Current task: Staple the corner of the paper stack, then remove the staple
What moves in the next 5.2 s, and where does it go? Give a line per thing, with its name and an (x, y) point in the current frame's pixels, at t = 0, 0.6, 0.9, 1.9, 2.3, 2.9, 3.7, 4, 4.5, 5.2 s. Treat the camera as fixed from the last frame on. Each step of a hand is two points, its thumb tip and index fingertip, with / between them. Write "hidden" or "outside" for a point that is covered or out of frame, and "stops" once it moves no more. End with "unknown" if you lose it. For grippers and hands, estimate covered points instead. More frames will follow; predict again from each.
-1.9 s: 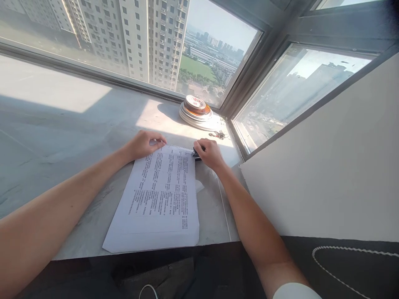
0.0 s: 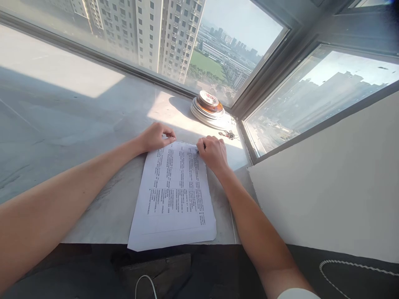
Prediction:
black stapler with orange button: (201, 147) (197, 149) (195, 148) (217, 147) (224, 143) (226, 138) (182, 148) (182, 148) (240, 167) (168, 151)
stack of printed white paper: (174, 192) (173, 192) (173, 192) (177, 193) (179, 192) (176, 192) (186, 190) stops
small strip of staples: hidden hidden hidden hidden hidden hidden (221, 145) (221, 145) (221, 145) (183, 130)
left hand: (176, 140)/(175, 142) (175, 139)/(175, 142) (175, 140)/(175, 142) (174, 143)/(174, 144) (178, 143)/(181, 143) (178, 160)/(188, 156) (166, 133)/(173, 134) (164, 132)/(171, 133) (159, 128)/(167, 129) (133, 116)/(139, 116)
right hand: (201, 139)/(205, 151) (200, 139)/(204, 151) (199, 140)/(203, 151) (210, 135)/(211, 146) (215, 133)/(212, 143) (210, 144)/(213, 138) (174, 154)/(177, 150) (174, 154)/(177, 150) (224, 155)/(219, 156) (169, 140)/(170, 130)

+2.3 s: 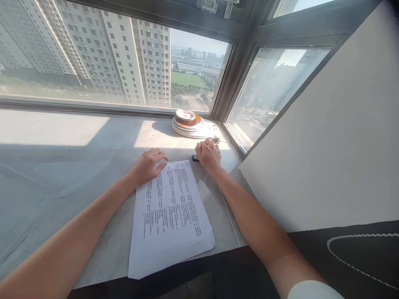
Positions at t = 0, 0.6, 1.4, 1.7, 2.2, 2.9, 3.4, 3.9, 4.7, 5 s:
black stapler with orange button: (198, 156) (199, 151) (164, 171) (164, 170) (195, 180) (133, 185) (133, 185) (133, 185) (168, 180) (161, 191)
stack of printed white paper: (168, 212) (166, 213) (176, 208) stops
small strip of staples: hidden hidden (206, 154) (206, 154) (206, 154) (168, 150) (145, 148) stops
left hand: (167, 164)/(170, 163) (170, 179)/(180, 172) (152, 159)/(160, 158) (151, 158)/(158, 157) (146, 156)/(153, 155) (121, 152)/(126, 151) (112, 153)/(117, 152) (139, 157)/(144, 157) (156, 161)/(157, 159) (159, 161)/(159, 159)
right hand: (199, 144)/(200, 154) (198, 155)/(199, 149) (164, 175)/(167, 171) (165, 175)/(167, 171) (208, 164)/(206, 165) (160, 163)/(159, 153) (142, 164)/(144, 151) (171, 163)/(168, 151) (168, 182)/(169, 179) (160, 195)/(157, 190)

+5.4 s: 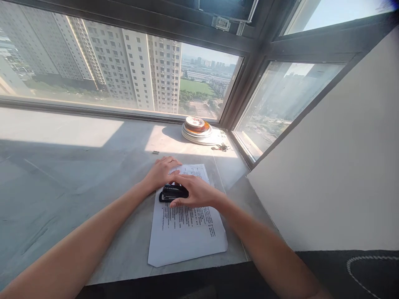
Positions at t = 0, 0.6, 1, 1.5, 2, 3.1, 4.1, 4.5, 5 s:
right hand: (169, 199)/(169, 186) (186, 168)/(179, 163) (185, 164)/(182, 165) (185, 163)/(183, 164) (186, 163)/(183, 164) (186, 162)/(183, 163) (191, 159)/(187, 160) (192, 161)/(187, 160) (194, 157)/(189, 158)

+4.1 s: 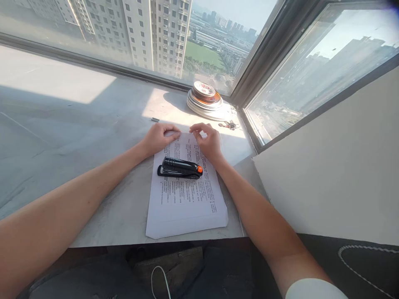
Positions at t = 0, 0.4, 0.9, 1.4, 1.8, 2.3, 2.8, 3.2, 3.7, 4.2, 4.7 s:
black stapler with orange button: (180, 169) (180, 169) (180, 169) (180, 169) (180, 169) (180, 169) (180, 169) (174, 168) (211, 128) (204, 132) (205, 133)
stack of printed white paper: (185, 184) (185, 184) (184, 184) (184, 186) (185, 185) (185, 187) (184, 188) (185, 188) (179, 195) stops
left hand: (181, 134)/(182, 135) (181, 134)/(181, 135) (180, 134)/(181, 135) (181, 135)/(183, 135) (180, 134)/(181, 134) (174, 134)/(175, 134) (175, 139)/(178, 137) (175, 140)/(177, 139) (178, 143)/(178, 145) stops
right hand: (195, 131)/(190, 132) (195, 134)/(190, 132) (199, 130)/(193, 129) (189, 135)/(183, 132) (189, 136)/(183, 133) (198, 132)/(192, 132) (179, 150)/(174, 148) (171, 174)/(173, 170) (211, 127)/(209, 117) (204, 130)/(199, 123) (203, 124)/(201, 127)

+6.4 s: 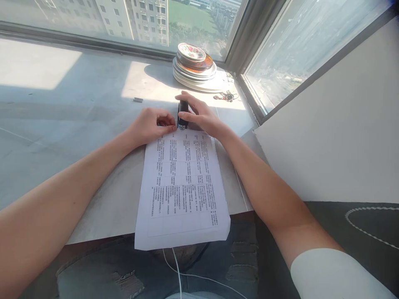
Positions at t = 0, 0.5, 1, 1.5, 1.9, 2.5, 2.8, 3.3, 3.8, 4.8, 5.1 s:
black stapler with orange button: (183, 115) (183, 114) (183, 114) (181, 114) (183, 113) (191, 110) (191, 109) (193, 110) (196, 108) (203, 105) (200, 106)
left hand: (178, 129)/(174, 128) (178, 129)/(174, 128) (178, 129)/(174, 128) (178, 129)/(174, 128) (176, 129)/(175, 128) (176, 129)/(180, 131) (174, 128)/(179, 131) (174, 129)/(181, 132) (177, 134)/(179, 132) (164, 120)/(174, 124) (167, 125)/(177, 131)
right hand: (178, 116)/(174, 100) (178, 116)/(174, 99) (177, 116)/(173, 100) (174, 121)/(171, 103) (178, 106)/(171, 98) (192, 96)/(185, 100) (192, 98)/(184, 101) (189, 106)/(188, 97) (192, 108)/(194, 95) (201, 104)/(199, 94) (198, 105)/(196, 96)

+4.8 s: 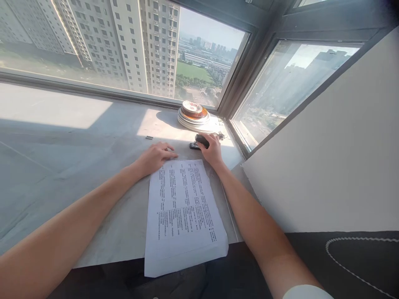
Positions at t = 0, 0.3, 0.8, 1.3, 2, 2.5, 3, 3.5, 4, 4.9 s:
black stapler with orange button: (200, 143) (198, 143) (198, 143) (200, 142) (200, 142) (200, 142) (203, 138) (174, 162) (174, 163) (182, 146)
stack of printed white paper: (183, 213) (183, 213) (181, 213) (181, 213) (178, 212) (180, 199) (178, 190) (170, 194) stops
left hand: (169, 154)/(177, 157) (171, 158)/(178, 163) (144, 148)/(149, 153) (179, 175)/(184, 175) (176, 162)/(177, 160) (169, 154)/(172, 154) (175, 160)/(178, 157) (159, 148)/(166, 146) (152, 138)/(159, 142) (166, 142)/(169, 143)
right hand: (199, 142)/(197, 135) (197, 143)/(195, 136) (198, 143)/(198, 133) (199, 143)/(201, 140) (199, 144)/(201, 143) (201, 143)/(202, 143) (202, 141)/(204, 141) (178, 152)/(176, 158) (190, 146)/(188, 154) (186, 151)/(174, 149)

